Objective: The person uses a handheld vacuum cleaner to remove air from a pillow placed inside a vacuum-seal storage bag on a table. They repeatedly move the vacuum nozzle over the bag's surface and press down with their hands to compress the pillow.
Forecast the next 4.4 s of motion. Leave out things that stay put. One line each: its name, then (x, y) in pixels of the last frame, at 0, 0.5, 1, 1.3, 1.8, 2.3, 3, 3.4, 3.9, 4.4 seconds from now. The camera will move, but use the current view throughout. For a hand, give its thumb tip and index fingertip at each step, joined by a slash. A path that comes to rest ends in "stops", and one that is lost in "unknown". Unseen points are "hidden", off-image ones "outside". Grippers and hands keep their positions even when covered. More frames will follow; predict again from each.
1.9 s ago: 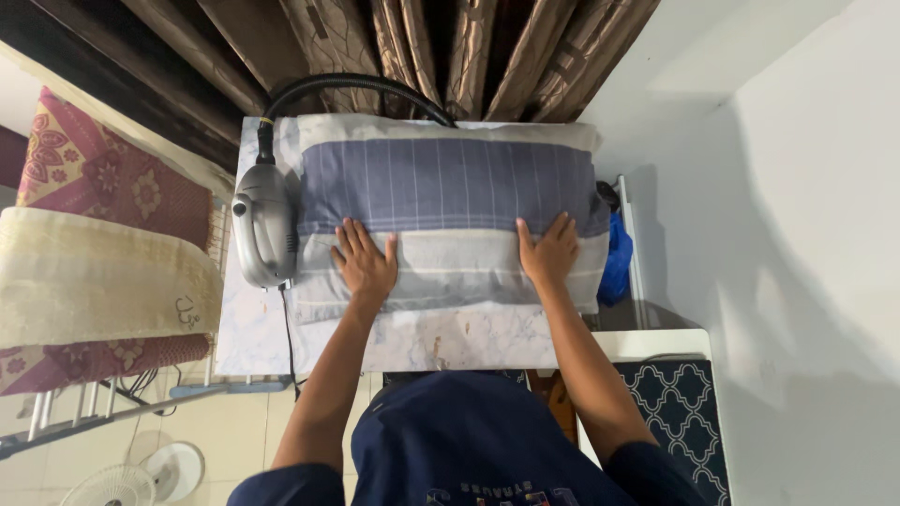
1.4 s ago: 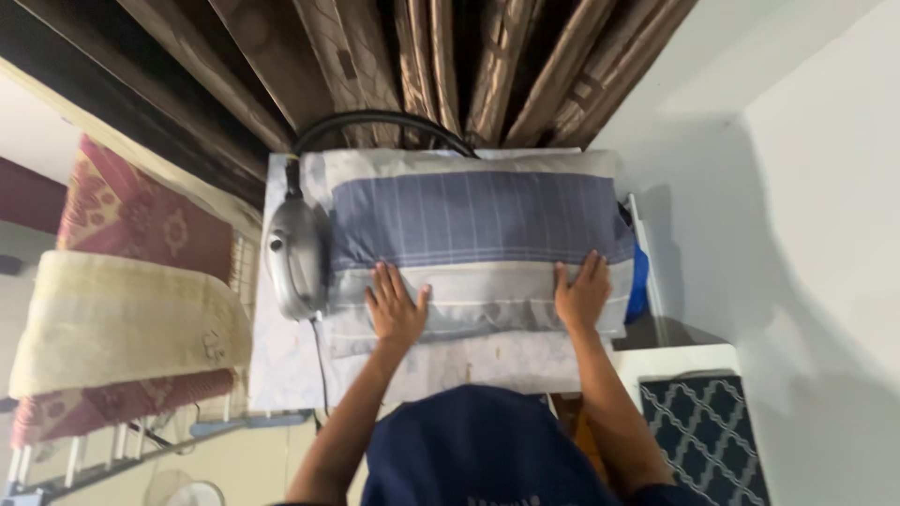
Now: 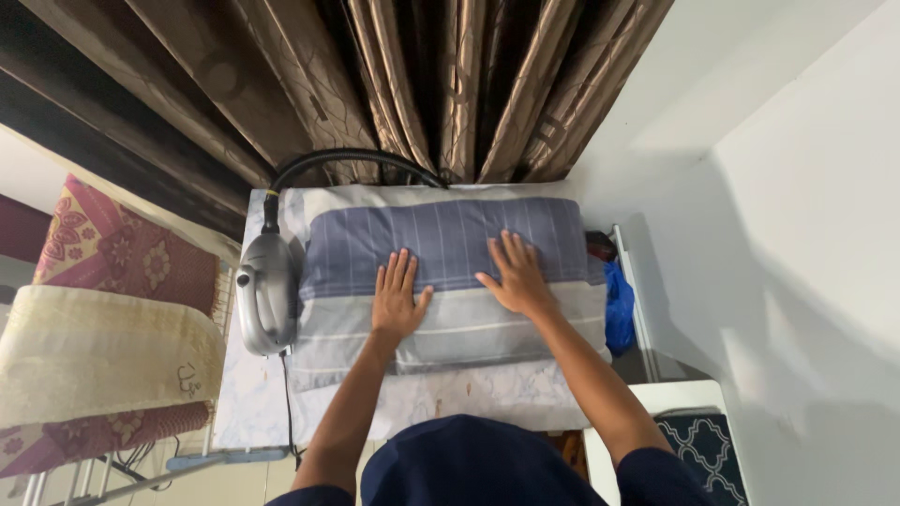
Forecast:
blue and grey striped pillow: (447, 281) (447, 273) (447, 273) (457, 273) (445, 271) (447, 276) (437, 272) (442, 264) (459, 275) (446, 272)
left hand: (433, 287)/(414, 255) (436, 217)/(422, 199) (383, 217)/(351, 206) (463, 256)/(457, 222) (405, 273)/(377, 252) (394, 279)/(363, 260) (381, 240)/(359, 221) (384, 213)/(361, 192) (460, 210)/(429, 196) (461, 298)/(444, 260)
right hand: (481, 271)/(494, 237) (445, 237)/(454, 208) (553, 203)/(576, 201) (461, 246)/(472, 218) (525, 253)/(556, 235) (515, 274)/(543, 252) (411, 240)/(434, 209) (405, 221)/(429, 192) (537, 217)/(568, 194) (461, 283)/(486, 248)

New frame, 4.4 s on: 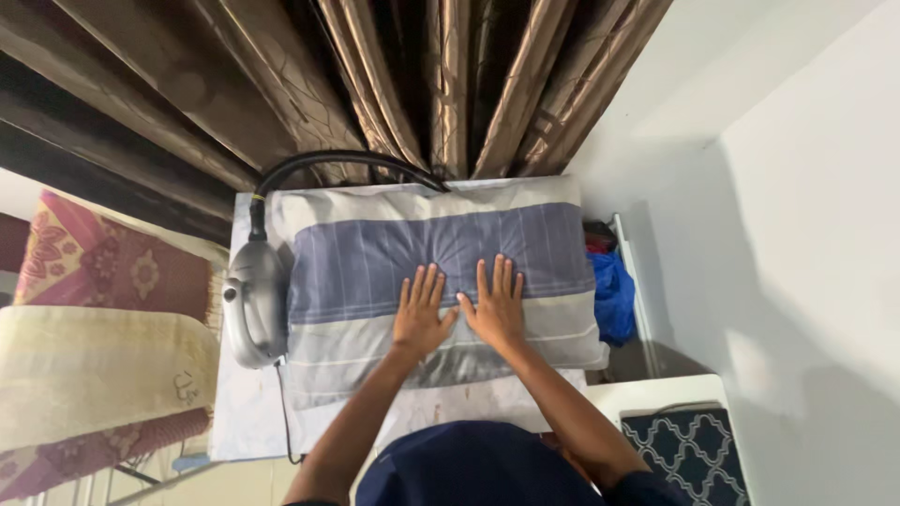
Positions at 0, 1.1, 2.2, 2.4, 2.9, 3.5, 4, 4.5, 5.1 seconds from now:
left hand: (459, 314)/(441, 277) (416, 288)/(376, 284) (387, 211)/(338, 200) (395, 197)/(373, 205) (428, 215)/(399, 201) (440, 301)/(412, 256) (394, 350)/(407, 309) (381, 267)/(381, 237) (382, 231)/(378, 212)
right hand: (459, 299)/(483, 263) (526, 273)/(550, 271) (536, 189)/(549, 204) (506, 180)/(507, 183) (455, 207)/(473, 190) (474, 265)/(492, 237) (487, 353)/(480, 306) (492, 263)/(488, 237) (469, 278)/(493, 221)

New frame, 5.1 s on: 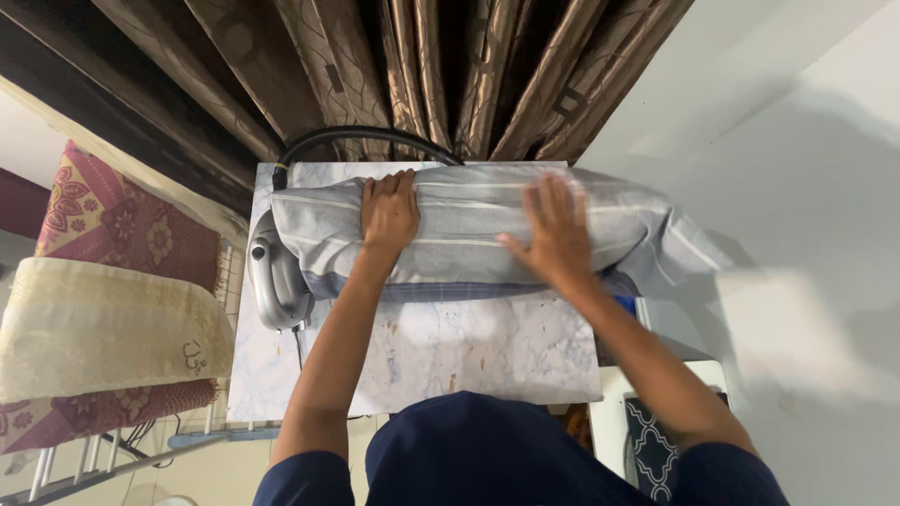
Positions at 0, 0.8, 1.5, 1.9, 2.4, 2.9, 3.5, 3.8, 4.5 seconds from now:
blue and grey striped pillow: (471, 232) (470, 224) (466, 243) (454, 222) (469, 256) (452, 243) (449, 241) stops
left hand: (414, 187)/(410, 168) (439, 193)/(423, 166) (429, 239)/(423, 207) (422, 192)/(395, 160) (410, 229)/(389, 209) (407, 206)/(379, 178) (467, 231)/(448, 193) (535, 239)/(524, 196) (529, 242)/(521, 207)
right hand: (499, 238)/(527, 184) (533, 178)/(562, 169) (418, 238)/(432, 205) (474, 202)/(499, 156) (523, 227)/(544, 200) (513, 199)/(534, 173) (473, 207)/(497, 164) (536, 202)/(564, 174) (531, 215)/(562, 188)

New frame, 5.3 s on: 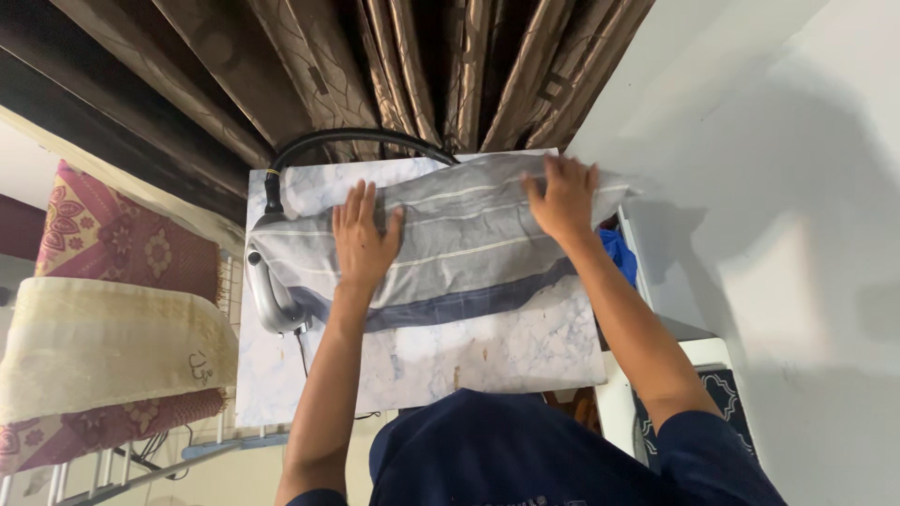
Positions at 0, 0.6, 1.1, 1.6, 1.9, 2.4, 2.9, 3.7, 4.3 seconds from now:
blue and grey striped pillow: (443, 242) (438, 258) (442, 260) (463, 263) (454, 241) (478, 244) (473, 240) (456, 229) (463, 253)
left hand: (398, 214)/(371, 188) (441, 230)/(413, 196) (454, 241)/(427, 208) (391, 273)/(364, 253) (399, 207)/(375, 172) (517, 223)/(485, 179) (514, 219)/(492, 190) (504, 201)/(484, 179) (405, 238)/(366, 223)
right hand: (525, 180)/(547, 154) (533, 208)/(559, 180) (474, 242)/(492, 200) (534, 221)/(567, 228) (560, 175)/(579, 172) (547, 190)/(573, 159) (530, 234)/(542, 220) (535, 210)/(549, 189) (543, 232)/(562, 214)

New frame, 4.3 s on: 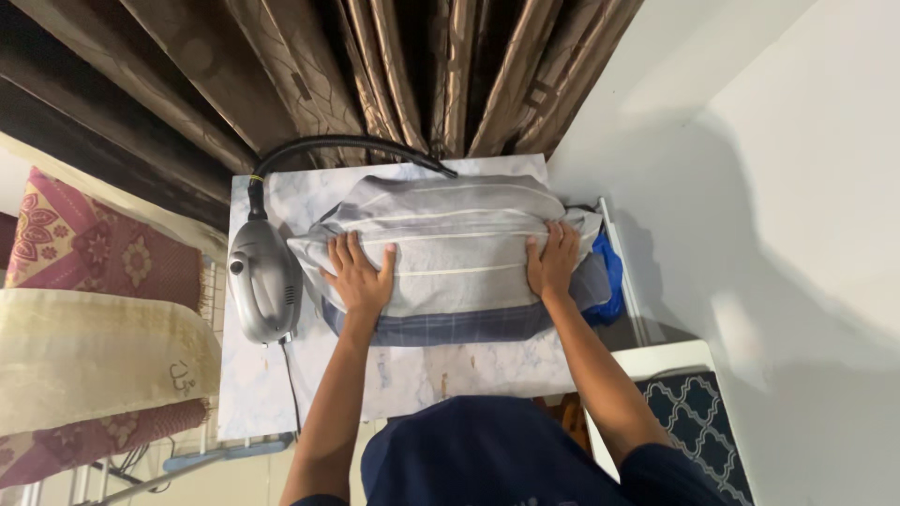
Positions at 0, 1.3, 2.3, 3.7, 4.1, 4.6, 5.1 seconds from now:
blue and grey striped pillow: (450, 261) (455, 270) (452, 276) (310, 271) (316, 271) (403, 262) (385, 273)
silver handheld vacuum cleaner with black hose: (263, 280) (263, 280) (263, 280) (238, 271) (230, 256) (300, 232) (323, 265)
left hand: (391, 246)/(352, 231) (433, 252)/(401, 228) (391, 244)/(363, 234) (242, 263)/(241, 280) (240, 279)/(237, 300) (299, 295)/(296, 299) (312, 333)/(298, 345)
right hand: (530, 241)/(549, 223) (487, 246)/(515, 208) (497, 222)/(521, 195) (312, 283)/(314, 239) (326, 256)/(342, 215) (442, 233)/(463, 203) (474, 143)/(530, 98)

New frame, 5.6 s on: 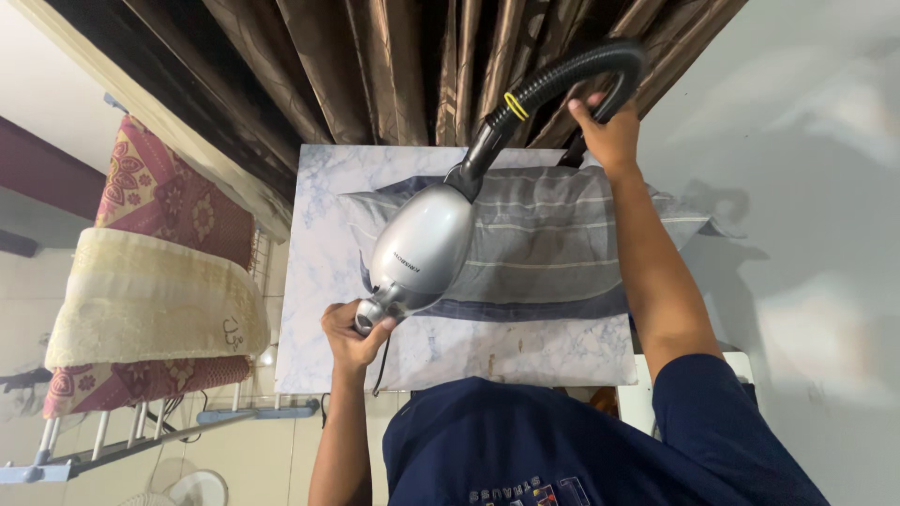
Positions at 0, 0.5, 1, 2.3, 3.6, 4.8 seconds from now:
silver handheld vacuum cleaner with black hose: (419, 253) (398, 219) (421, 227) (432, 235) (473, 233) (392, 258)
left hand: (394, 315)/(379, 320) (386, 259)/(386, 278) (419, 259)/(410, 276) (437, 246)/(428, 272) (480, 236)/(470, 257) (389, 263)/(388, 289)
right hand: (576, 103)/(598, 106) (544, 133)/(540, 147) (493, 265)/(496, 258) (530, 213)/(545, 201) (591, 240)/(604, 235) (493, 192)/(503, 186)

